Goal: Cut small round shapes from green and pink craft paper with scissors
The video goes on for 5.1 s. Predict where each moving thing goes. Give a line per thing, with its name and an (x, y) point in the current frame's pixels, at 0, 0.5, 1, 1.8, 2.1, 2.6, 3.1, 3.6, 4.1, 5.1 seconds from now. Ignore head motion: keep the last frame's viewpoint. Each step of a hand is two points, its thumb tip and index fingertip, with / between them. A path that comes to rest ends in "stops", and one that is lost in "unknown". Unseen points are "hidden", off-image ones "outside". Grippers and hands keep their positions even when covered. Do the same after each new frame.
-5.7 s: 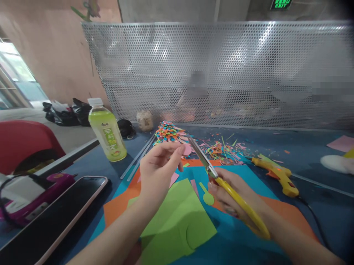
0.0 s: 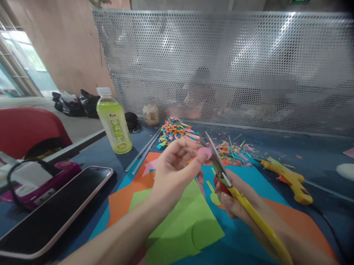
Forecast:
small pink paper circle: (205, 154) (205, 154) (202, 152) (198, 149) (197, 149) (195, 148) (195, 148) (196, 149) (201, 152) (199, 150)
left hand: (208, 156)/(199, 151) (205, 154)/(197, 151) (202, 152)/(194, 149) (196, 148)/(192, 147) (195, 146)/(191, 145) (194, 146)/(189, 146) (194, 145)/(189, 143) (196, 145)/(190, 144) (202, 150)/(195, 146) (196, 147)/(192, 141)
right hand: (212, 191)/(219, 193) (215, 190)/(220, 193) (214, 189)/(218, 191) (212, 189)/(220, 192) (209, 191)/(220, 192) (213, 192)/(222, 194) (214, 190)/(221, 194) (215, 189)/(222, 191) (214, 190)/(219, 191) (212, 190)/(226, 195)

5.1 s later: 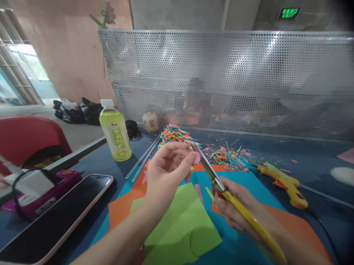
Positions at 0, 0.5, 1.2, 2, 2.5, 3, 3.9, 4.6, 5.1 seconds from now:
scissors with yellow and red handles: (219, 185) (218, 186) (218, 186) (247, 154) (228, 169) (222, 182) stops
left hand: (192, 154)/(188, 149) (190, 152)/(185, 149) (189, 151)/(184, 148) (196, 154)/(190, 148) (201, 159)/(198, 157) (199, 157)/(195, 158) (201, 160)/(196, 164) (199, 157)/(194, 162) (199, 157)/(196, 162)
right hand: (208, 196)/(222, 200) (216, 198)/(225, 205) (210, 199)/(224, 205) (233, 152)/(236, 171) (214, 179)/(225, 180) (210, 196)/(220, 194) (209, 196)/(217, 193) (212, 194)/(221, 196) (212, 195)/(220, 197)

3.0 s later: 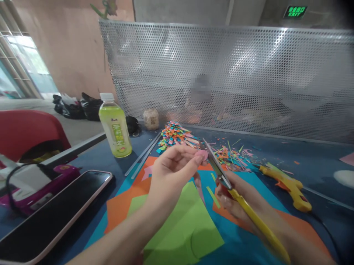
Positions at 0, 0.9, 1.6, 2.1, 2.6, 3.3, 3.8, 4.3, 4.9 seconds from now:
left hand: (203, 155)/(199, 157) (206, 159)/(200, 162) (204, 156)/(199, 160) (204, 156)/(200, 160) (201, 155)/(204, 153) (201, 153)/(197, 154) (199, 154)/(201, 151) (201, 156)/(199, 147) (202, 157)/(197, 154)

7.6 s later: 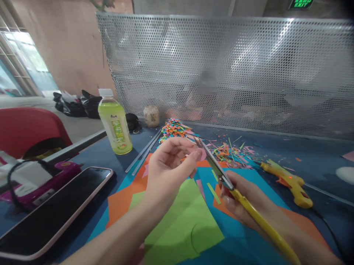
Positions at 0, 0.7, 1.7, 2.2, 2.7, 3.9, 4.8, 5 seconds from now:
scissors with yellow and red handles: (226, 183) (226, 183) (231, 176) (226, 178) (227, 182) stops
small pink paper circle: (201, 155) (200, 154) (209, 158) (205, 155) (205, 157) stops
left hand: (200, 151)/(195, 150) (199, 151)/(193, 150) (209, 158)/(202, 153) (205, 154)/(196, 149) (209, 157)/(198, 150) (206, 157)/(196, 145) stops
right hand: (215, 198)/(225, 197) (214, 197)/(227, 198) (215, 184)/(228, 183) (214, 191)/(220, 190) (214, 197)/(221, 194) (215, 197)/(223, 194) (216, 197)/(223, 197) (218, 198)/(224, 199)

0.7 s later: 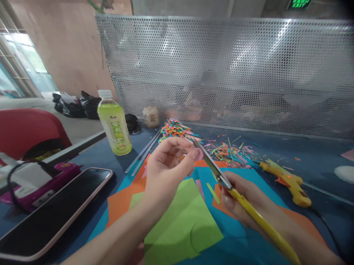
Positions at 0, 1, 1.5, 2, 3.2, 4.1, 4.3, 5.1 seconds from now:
scissors with yellow and red handles: (225, 183) (230, 176) (225, 178) (226, 182) stops
small pink paper circle: (199, 155) (207, 159) (203, 156) (203, 157) stops
left hand: (198, 151)/(191, 150) (208, 159)/(201, 154) (204, 154)/(195, 149) (208, 157)/(197, 150) (205, 157)/(195, 145) stops
right hand: (213, 197)/(226, 198) (214, 184)/(227, 182) (213, 191)/(219, 190) (213, 196)/(220, 194) (214, 197)/(222, 194) (214, 197)/(222, 197) (217, 198)/(223, 199) (217, 197)/(220, 197)

